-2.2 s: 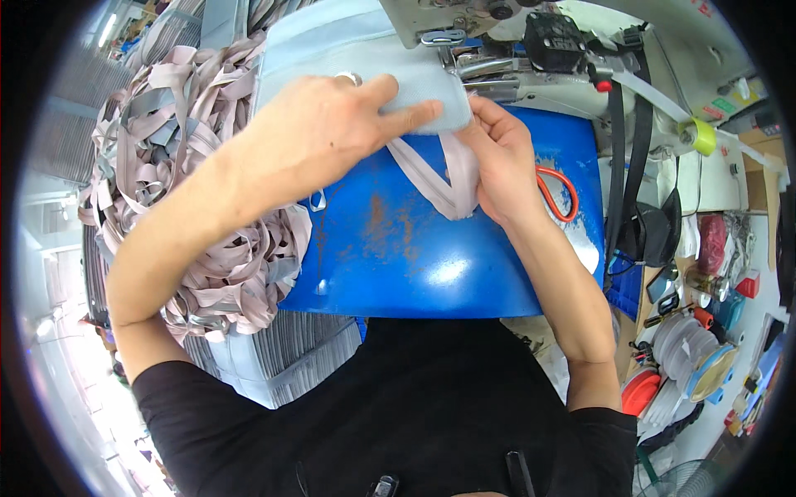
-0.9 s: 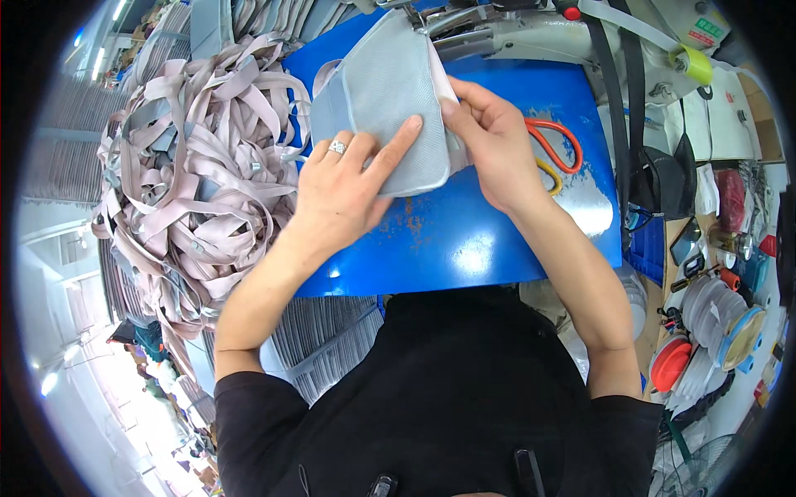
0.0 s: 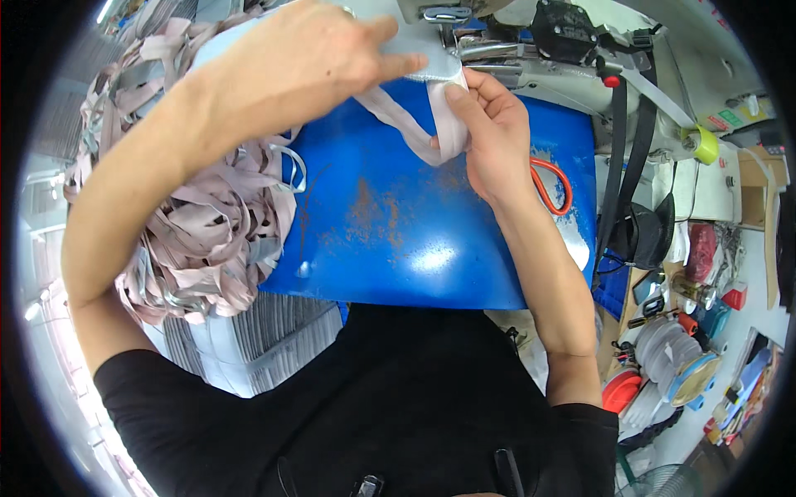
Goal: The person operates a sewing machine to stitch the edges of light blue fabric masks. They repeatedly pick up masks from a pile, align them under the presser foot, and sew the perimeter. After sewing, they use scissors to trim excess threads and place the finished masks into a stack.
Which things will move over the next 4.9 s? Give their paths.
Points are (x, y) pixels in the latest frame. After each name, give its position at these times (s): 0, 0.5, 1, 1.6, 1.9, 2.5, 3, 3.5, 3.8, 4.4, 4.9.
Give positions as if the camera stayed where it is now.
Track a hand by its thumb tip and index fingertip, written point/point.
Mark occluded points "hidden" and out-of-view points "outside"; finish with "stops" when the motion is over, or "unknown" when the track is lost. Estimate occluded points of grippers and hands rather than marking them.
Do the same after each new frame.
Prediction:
pink panel with blue mesh pocket lining: (323, 31) (298, 143) (412, 173) (380, 131) (365, 77) (330, 66) (387, 170) (380, 110) (386, 110) (388, 114) (363, 54)
pink zipper strip: (445, 127) (448, 125) (464, 101) (437, 154) (423, 182) (427, 139) (474, 197) (415, 183) (421, 156) (455, 186) (423, 121)
left hand: (352, 75)/(411, 52) (403, 107)/(438, 73) (441, 185)/(456, 119) (365, 227)/(443, 196) (343, 149)/(437, 124) (364, 78)/(392, 52) (456, 107)/(450, 89) (376, 176)/(407, 133) (364, 164)/(403, 123) (423, 179)/(470, 150) (413, 90)/(453, 65)
right hand: (452, 87)/(441, 75) (446, 86)/(438, 73) (452, 106)/(442, 81) (470, 142)/(452, 117) (462, 120)/(445, 95) (448, 83)/(442, 71) (452, 105)/(449, 81) (438, 195)/(433, 173) (423, 136)/(455, 145) (462, 174)/(448, 163) (443, 88)/(436, 82)

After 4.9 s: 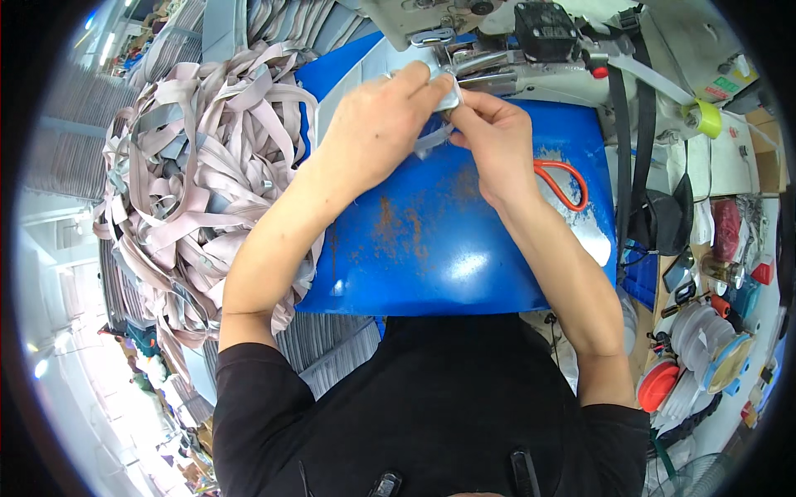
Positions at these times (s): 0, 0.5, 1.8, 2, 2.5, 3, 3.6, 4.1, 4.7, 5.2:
pink panel with blue mesh pocket lining: (367, 81) (386, 82) (403, 184) (427, 194) (422, 203) (421, 160) (385, 156) (384, 152) (365, 79) (370, 70)
pink zipper strip: (433, 137) (418, 128) hidden hidden hidden hidden hidden hidden hidden hidden
left hand: (419, 109)/(452, 81) (388, 116)/(434, 78) (446, 112)/(441, 97) (456, 105)/(446, 90) (430, 150)/(461, 114) (390, 119)/(392, 81) (312, 173)/(296, 133) (308, 167)/(294, 127) (286, 79)/(272, 53) (304, 84)/(307, 71)
right hand: (447, 103)/(440, 98) (432, 95)/(436, 90) (456, 98)/(447, 98) (461, 101)/(450, 102) (476, 146)/(451, 132) (467, 96)/(444, 87) (597, 69)/(563, 78) (471, 157)/(452, 141) (491, 101)/(483, 78) unknown

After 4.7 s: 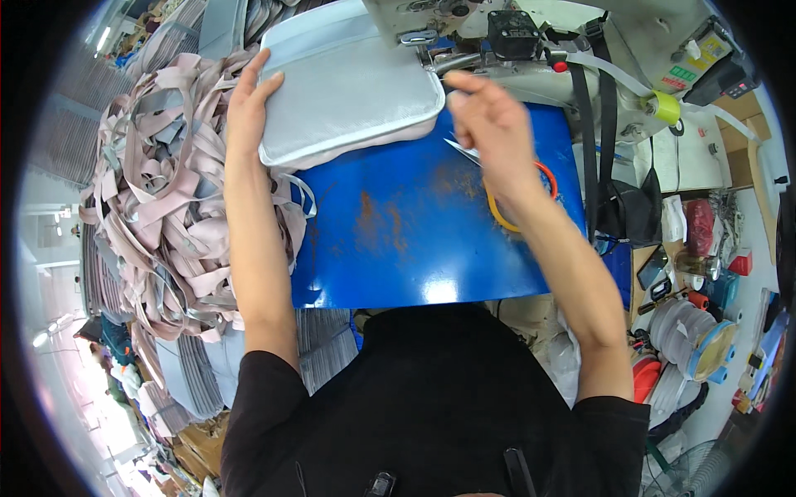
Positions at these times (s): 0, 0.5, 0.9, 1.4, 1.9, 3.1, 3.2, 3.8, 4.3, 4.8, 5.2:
pink panel with blue mesh pocket lining: (348, 84) (354, 75) (343, 132) (345, 134) (343, 134) (407, 261) (406, 259) (410, 245) (406, 244) (406, 244) (394, 222)
red and yellow handled scissors: (504, 186) (504, 186) (504, 186) (502, 184) (433, 138) (539, 184) stops
plain light blue fabric panel: hidden hidden hidden hidden hidden hidden hidden (175, 380) (167, 360) (201, 433) (357, 348)
left hand: (279, 78)/(267, 54) (296, 82)/(297, 73) (317, 159)/(303, 145) (315, 164)/(303, 152) (309, 163)/(299, 151) (323, 212)/(320, 208) (323, 209)/(319, 203) (255, 347)/(243, 339) (185, 375)/(175, 375) (247, 398)/(231, 378) (317, 273)/(302, 239)

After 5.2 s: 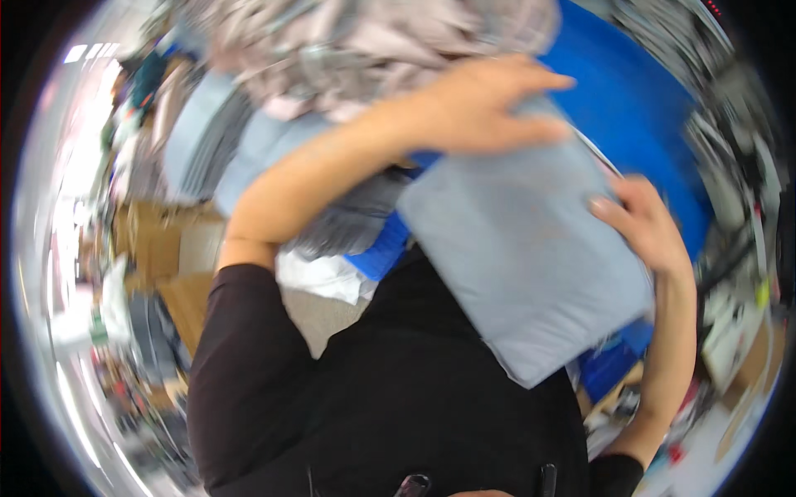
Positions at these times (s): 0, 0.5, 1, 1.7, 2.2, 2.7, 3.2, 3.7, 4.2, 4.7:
pink panel with blue mesh pocket lining: (561, 175) (569, 145) (569, 152) (579, 170) (588, 173) hidden hidden hidden hidden hidden
plain light blue fabric panel: (529, 248) (577, 197) (595, 186) (606, 194) (643, 196) (707, 158) (679, 125) (675, 121) (650, 101) (698, 94)
left hand: (548, 148)/(564, 110) (534, 109)/(526, 108) (535, 122)/(536, 111) (547, 149)/(542, 129) (562, 136)/(557, 122) (678, 84)/(665, 67) (683, 84)/(697, 85) (690, 86)/(701, 85) (682, 76)/(681, 69) (660, 172)/(682, 161)
right hand: (593, 208)/(601, 219) (598, 186)/(604, 193) (618, 201)/(621, 196) (625, 229)/(642, 230) (632, 229)/(656, 239) (671, 194)/(665, 202) (682, 158)/(673, 161) (691, 150)/(679, 150) (692, 143)/(679, 140) (695, 135)/(679, 135)

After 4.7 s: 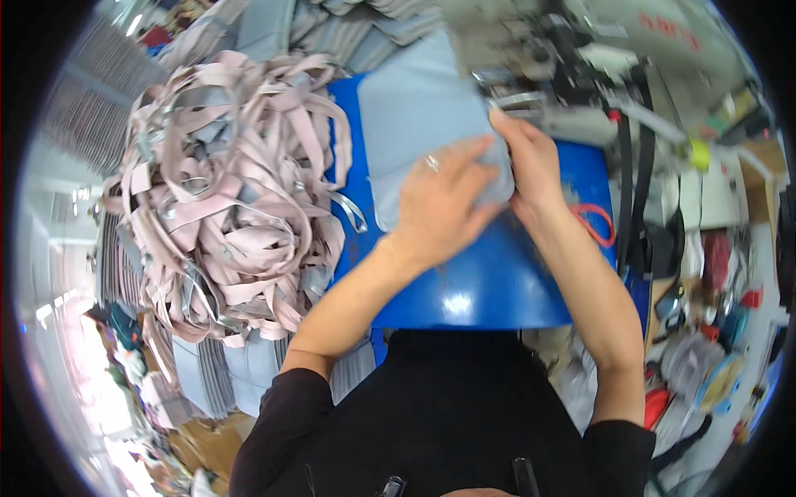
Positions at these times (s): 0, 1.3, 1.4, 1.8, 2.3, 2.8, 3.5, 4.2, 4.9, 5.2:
pink panel with blue mesh pocket lining: hidden (451, 141) (433, 146) (448, 152) (418, 155) (444, 166) (428, 175) (480, 225) (474, 167) (471, 146)
plain light blue fabric panel: (425, 130) (417, 93) (412, 89) (401, 75) (408, 82) (405, 94) (455, 98) (411, 146) (420, 122) (419, 128)
left hand: (485, 195)/(490, 172) (450, 145)/(437, 121) (438, 121)/(435, 111) (450, 120)/(451, 120) (474, 191)/(484, 186) (446, 170)/(458, 145) (411, 115)/(442, 104) (492, 162)/(504, 137) (472, 153)/(496, 132) (470, 188)/(493, 161)
right hand: (498, 116)/(488, 129) (485, 110)/(484, 116) (486, 111)/(486, 117) (491, 111)/(487, 120) (474, 133)/(477, 130) (482, 142)/(476, 132) (487, 130)/(482, 119) (497, 164)/(493, 144) (488, 133)/(482, 127) (484, 116)/(481, 113)

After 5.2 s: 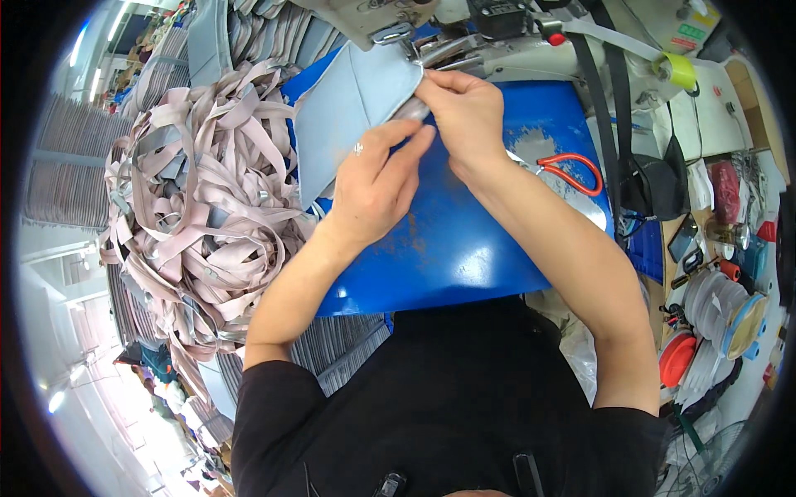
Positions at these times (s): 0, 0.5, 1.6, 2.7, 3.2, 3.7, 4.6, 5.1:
pink panel with blue mesh pocket lining: (410, 114) (372, 140) (406, 219) hidden hidden (369, 141) (337, 216) (371, 214)
plain light blue fabric panel: (351, 112) (329, 126) (340, 151) (372, 158) (331, 93) (343, 79) (270, 118) (288, 126)
left hand: (418, 159)/(428, 125) (418, 161)/(445, 135) (400, 122)/(407, 87) (446, 201)/(468, 176) (402, 110)/(426, 85) (330, 128)/(394, 83) (357, 117)/(382, 83) (376, 119)/(401, 80)
right hand: (414, 79)/(414, 76) (419, 103)/(415, 90) (425, 92)/(419, 81) (466, 179)/(453, 166) (425, 91)/(415, 86) (412, 91)/(420, 79) (419, 83)/(419, 83) (422, 107)/(421, 87)

